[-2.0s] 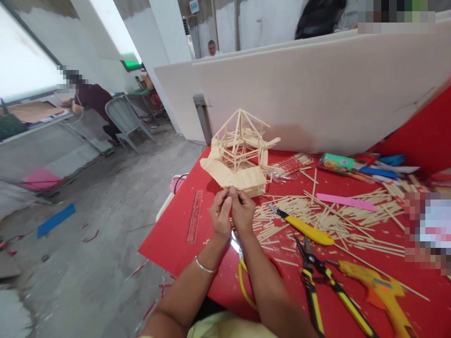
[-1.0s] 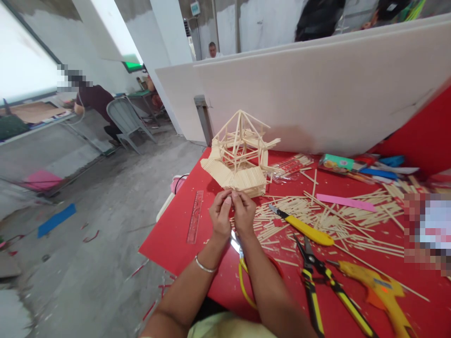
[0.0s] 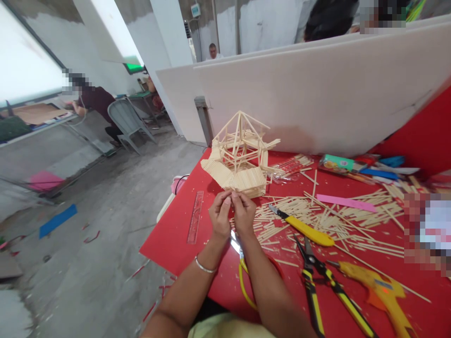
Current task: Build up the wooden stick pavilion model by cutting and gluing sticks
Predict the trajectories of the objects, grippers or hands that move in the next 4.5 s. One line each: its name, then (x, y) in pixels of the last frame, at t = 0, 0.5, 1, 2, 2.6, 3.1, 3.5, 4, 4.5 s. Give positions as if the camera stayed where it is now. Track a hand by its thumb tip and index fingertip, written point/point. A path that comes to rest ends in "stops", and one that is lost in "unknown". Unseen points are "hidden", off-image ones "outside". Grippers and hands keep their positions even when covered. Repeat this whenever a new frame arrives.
right hand: (235, 194)/(229, 197) (234, 194)/(229, 198) (234, 194)/(229, 198) (233, 193)/(227, 196) (234, 193)/(227, 197) (241, 197)/(237, 204) (243, 196)/(237, 202) (235, 205)/(229, 208) (364, 297)/(376, 286)

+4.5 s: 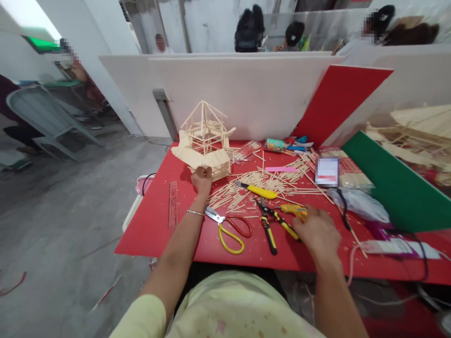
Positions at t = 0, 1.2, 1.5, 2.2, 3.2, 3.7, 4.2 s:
wooden stick pavilion model: (204, 144) (211, 153) (209, 165) (211, 180) (213, 184) stops
yellow hot glue gun: (297, 211) (327, 131) (360, 46) (311, 107) (309, 118) stops
left hand: (208, 167)/(209, 173) (227, 130)/(226, 128) (221, 136)/(225, 136) (235, 147)/(258, 135) (234, 153)/(269, 141) (234, 152)/(260, 142) (234, 155)/(251, 149)

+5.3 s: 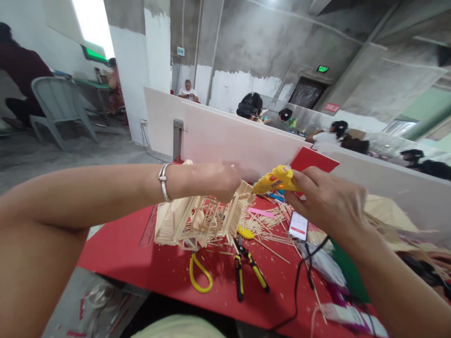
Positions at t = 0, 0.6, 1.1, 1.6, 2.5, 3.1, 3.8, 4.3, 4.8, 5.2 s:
yellow hot glue gun: (276, 180) (271, 185) (265, 188) (274, 184) (280, 183) (280, 181) (279, 181) (277, 181) stops
left hand: (224, 190)/(237, 192) (224, 192)/(228, 192) (224, 192)/(231, 192) (222, 190)/(225, 191) unknown
right hand: (290, 185)/(294, 178) (283, 189)/(286, 181) (276, 191)/(277, 181) (286, 190)/(286, 179) (296, 189)/(293, 179) (294, 187)/(295, 177) (293, 187)/(294, 176) (292, 186)/(293, 175) (289, 185)/(290, 174) (287, 186)/(288, 174)

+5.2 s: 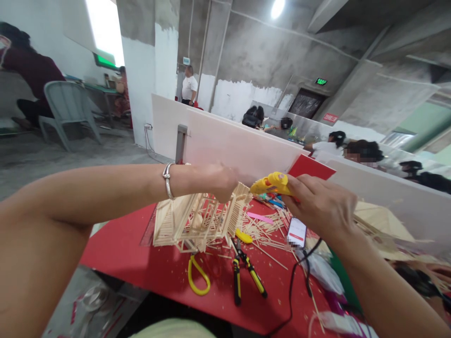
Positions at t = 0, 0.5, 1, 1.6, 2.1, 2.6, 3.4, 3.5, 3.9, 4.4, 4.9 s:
yellow hot glue gun: (273, 184) (272, 185) (267, 186) (260, 186) (263, 182) (261, 182) (254, 183) (254, 183) (254, 183) (271, 176) (266, 179)
left hand: (221, 192)/(219, 195) (220, 197)/(220, 198) (222, 198)/(233, 199) (221, 197)/(232, 197) (221, 198)/(236, 198) (221, 199)/(234, 197) (219, 197)/(230, 197) (219, 197)/(229, 197) (219, 197)/(229, 197) (218, 193)/(227, 192) (219, 192)/(217, 192)
right hand: (284, 189)/(285, 179) (283, 190)/(284, 180) (278, 190)/(279, 181) (272, 190)/(273, 183) (268, 189)/(278, 181) (268, 188)/(276, 181) (269, 189)/(269, 184) (269, 189)/(269, 184) (268, 189)/(268, 182) (275, 185)/(288, 174) (268, 189)/(282, 180)

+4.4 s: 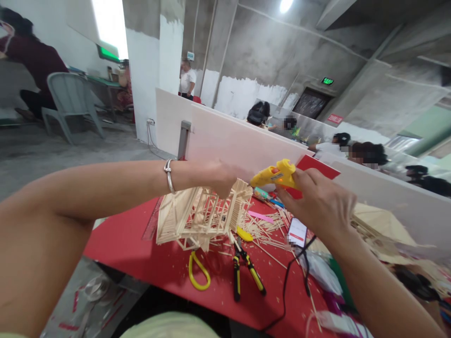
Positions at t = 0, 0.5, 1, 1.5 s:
wooden stick pavilion model: (203, 207) (202, 201) (207, 195) (211, 189)
yellow hot glue gun: (277, 175) (272, 177) (277, 173) (290, 165)
left hand: (221, 191)/(230, 189) (223, 189)/(220, 190) unknown

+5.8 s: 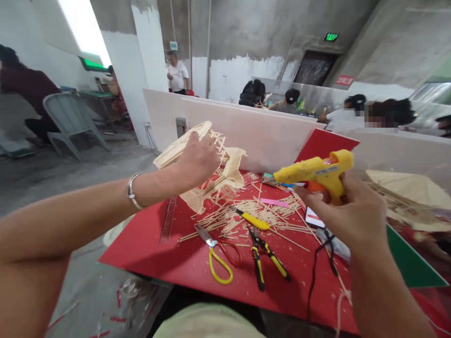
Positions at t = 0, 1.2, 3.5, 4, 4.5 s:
wooden stick pavilion model: (203, 169) (205, 180) (203, 188) hidden hidden
yellow hot glue gun: (321, 172) (257, 178) (255, 184) (263, 187) (266, 187)
left hand: (215, 160)/(213, 169) (217, 167)/(214, 172) (213, 172)/(214, 175) unknown
right hand: (300, 189)/(330, 196) (271, 180)/(268, 170) (273, 185)/(269, 176) (276, 189)/(275, 175) (282, 190)/(281, 176)

